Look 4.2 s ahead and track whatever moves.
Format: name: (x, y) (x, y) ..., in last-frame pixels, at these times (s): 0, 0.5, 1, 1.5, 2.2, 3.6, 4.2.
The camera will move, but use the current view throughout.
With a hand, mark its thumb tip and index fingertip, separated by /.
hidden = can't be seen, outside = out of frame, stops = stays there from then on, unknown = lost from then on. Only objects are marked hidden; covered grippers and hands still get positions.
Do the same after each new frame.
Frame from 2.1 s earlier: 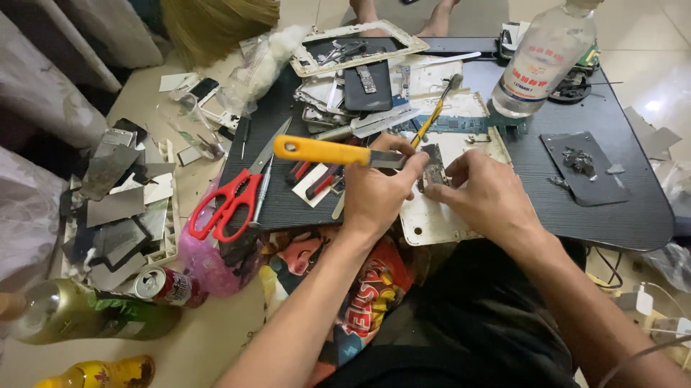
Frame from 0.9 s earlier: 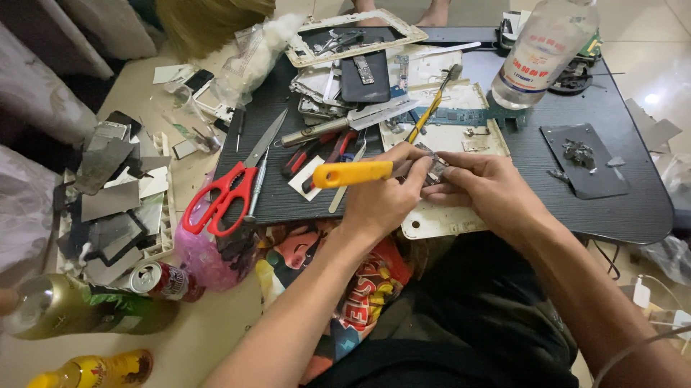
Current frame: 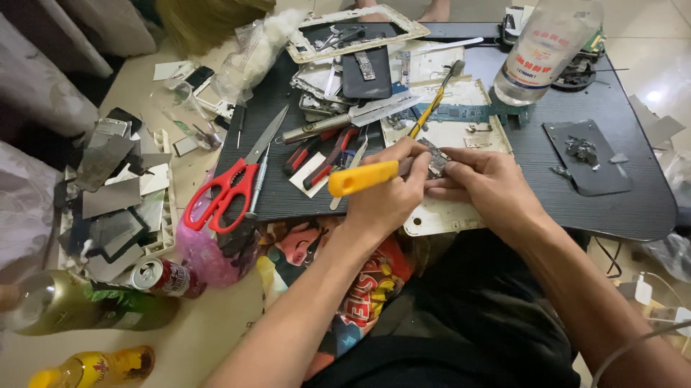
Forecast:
yellow-handled knife: (387, 171) (389, 175) (389, 174) (374, 163) (352, 151) (390, 178) (348, 143)
left hand: (424, 156)/(429, 157) (425, 154)/(430, 160) (425, 155)/(429, 161) (417, 154)/(420, 156) (413, 144)/(417, 144) (436, 155)/(439, 158) (411, 140)/(417, 148)

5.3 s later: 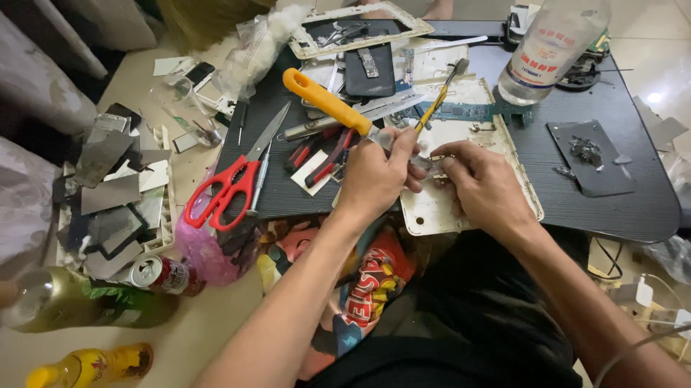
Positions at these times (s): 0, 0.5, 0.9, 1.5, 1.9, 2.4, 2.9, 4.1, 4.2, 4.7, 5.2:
yellow-handled knife: (361, 125) (356, 128) (359, 128) (361, 131) (371, 135) (382, 137) (382, 110) (393, 97) stops
left hand: (416, 137)/(420, 160) (412, 136)/(414, 159) (415, 138)/(418, 162) (426, 163)/(422, 156) (428, 170)/(428, 161) (427, 164)/(428, 161) (423, 150)/(419, 160) stops
right hand: (445, 166)/(432, 155) (452, 163)/(433, 154) (452, 164)/(434, 156) (453, 158)/(449, 150) (454, 155)/(447, 147) (447, 175)/(441, 131) (443, 199)/(433, 141) (437, 199)/(432, 148) stops

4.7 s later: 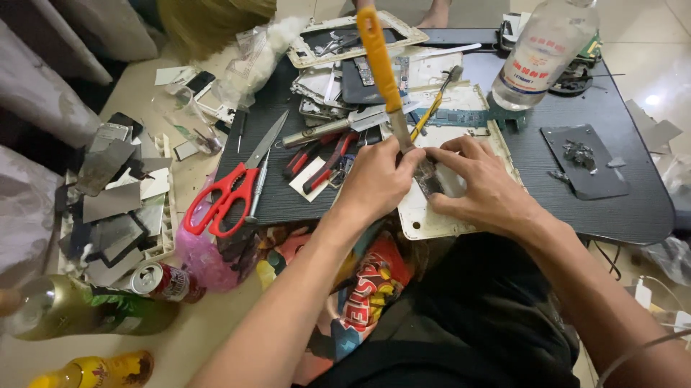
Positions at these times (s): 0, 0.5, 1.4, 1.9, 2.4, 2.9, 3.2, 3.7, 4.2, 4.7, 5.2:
yellow-handled knife: (393, 102) (390, 105) (386, 104) (388, 106) (382, 106) (387, 104) (382, 105) (290, 142) (297, 144) (266, 125) (273, 135)
left hand: (420, 154)/(406, 169) (419, 152)/(408, 166) (418, 147)/(410, 164) (423, 147)/(413, 164) (420, 144)/(402, 171) (421, 147)/(404, 171) (423, 149)/(405, 171) (334, 124)/(347, 142) (332, 136)/(347, 150) (281, 160)/(283, 170) (263, 161)/(267, 169)
right hand: (434, 200)/(428, 152) (433, 200)/(427, 152) (433, 199)/(427, 151) (433, 198)/(427, 151) (431, 196)/(426, 150) (429, 196)/(426, 150) (429, 195)/(426, 151) (429, 198)/(440, 149) (430, 191)/(443, 143) stops

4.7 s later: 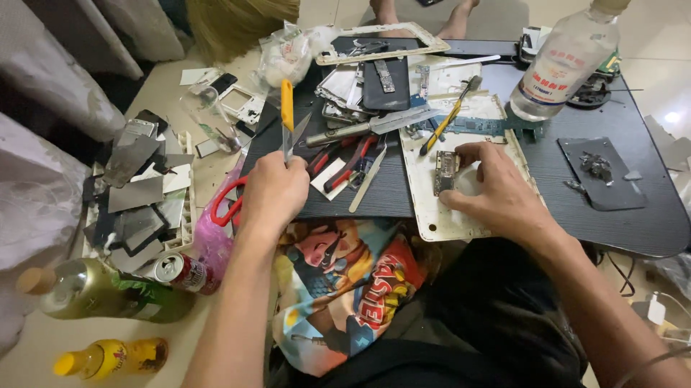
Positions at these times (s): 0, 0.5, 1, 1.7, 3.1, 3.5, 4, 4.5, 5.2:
yellow-handled knife: (288, 127) (295, 138) (305, 131) stops
steel-handled peeler knife: (373, 125) (373, 125) (373, 125) (373, 125) (366, 114) (367, 124) (382, 131) (389, 92) (388, 55)
left hand: (301, 162)/(302, 172) (285, 162)/(288, 170) (303, 159)/(290, 165) (304, 163)/(290, 166) (404, 101)/(402, 116) (429, 137)/(414, 129) (439, 143)/(434, 144) (444, 98)/(442, 118) (445, 59)/(446, 86)
right hand: (443, 198)/(460, 152) (443, 198)/(459, 151) (441, 199)/(455, 152) (440, 198)/(456, 152) (444, 198)/(457, 147) (468, 195)/(458, 143) (467, 163)/(462, 147) (461, 72)/(462, 73) (483, 59)/(482, 54)

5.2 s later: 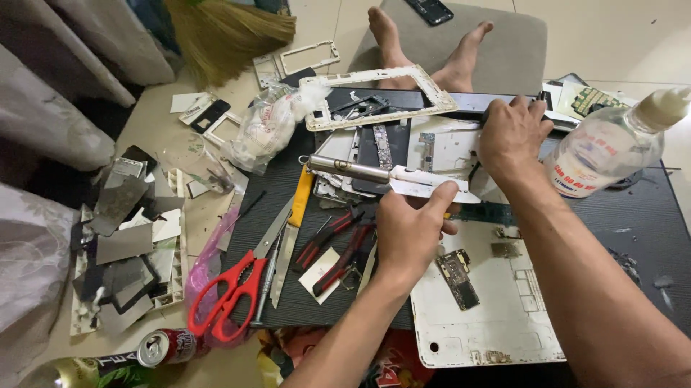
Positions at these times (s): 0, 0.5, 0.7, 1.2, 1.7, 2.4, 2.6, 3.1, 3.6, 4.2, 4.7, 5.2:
steel-handled peeler knife: (392, 179) (395, 166) (395, 162) (389, 157) (388, 201) (435, 328) (441, 352) outside stops
dark metal tweezers: hidden hidden hidden (473, 119) (493, 87) (524, 241) (525, 255) (468, 286) (433, 282) (433, 295) stops
left hand: (456, 187)/(457, 207) (457, 174)/(460, 197) (456, 172)/(458, 196) (453, 167)/(457, 190) (450, 191)/(447, 215) (439, 260)/(430, 281) (437, 273)/(405, 270) (462, 281)/(461, 261) (468, 297)/(458, 301) (456, 311)/(449, 302) (452, 309)/(447, 308) (452, 313)/(444, 310)
right hand: (495, 128)/(494, 121) (501, 124)/(498, 125) (500, 121)/(500, 118) (496, 125)/(509, 107) (506, 105)/(507, 98) (530, 273)/(529, 258) (533, 281)/(533, 263) (486, 308)/(493, 285) (460, 302)/(473, 263) (454, 306)/(457, 268) (452, 303)/(450, 270) (453, 305)/(450, 270)

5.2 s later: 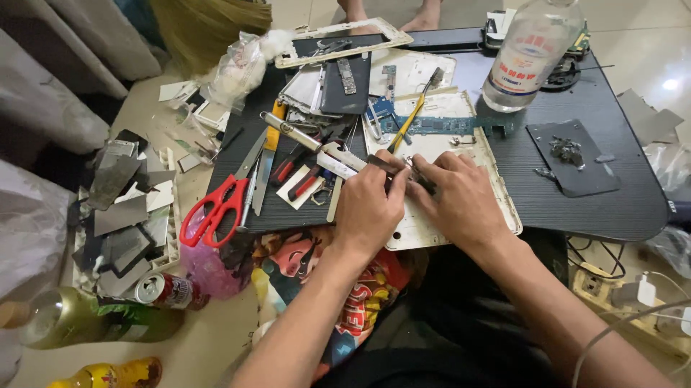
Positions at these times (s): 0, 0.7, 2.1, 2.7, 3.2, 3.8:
dark metal tweezers: (388, 166) (389, 171) (387, 160) (368, 155) (378, 159) (351, 135)
left hand: (406, 175)/(400, 175) (411, 178)/(405, 180) (403, 169)/(400, 172) (384, 158)/(380, 159) (400, 164)/(394, 159) (373, 150)/(374, 151)
right hand: (414, 188)/(411, 159) (416, 186)/(412, 162) (412, 185)/(411, 161) (412, 186)/(414, 164) (418, 191)/(422, 167) (407, 184)/(426, 169)

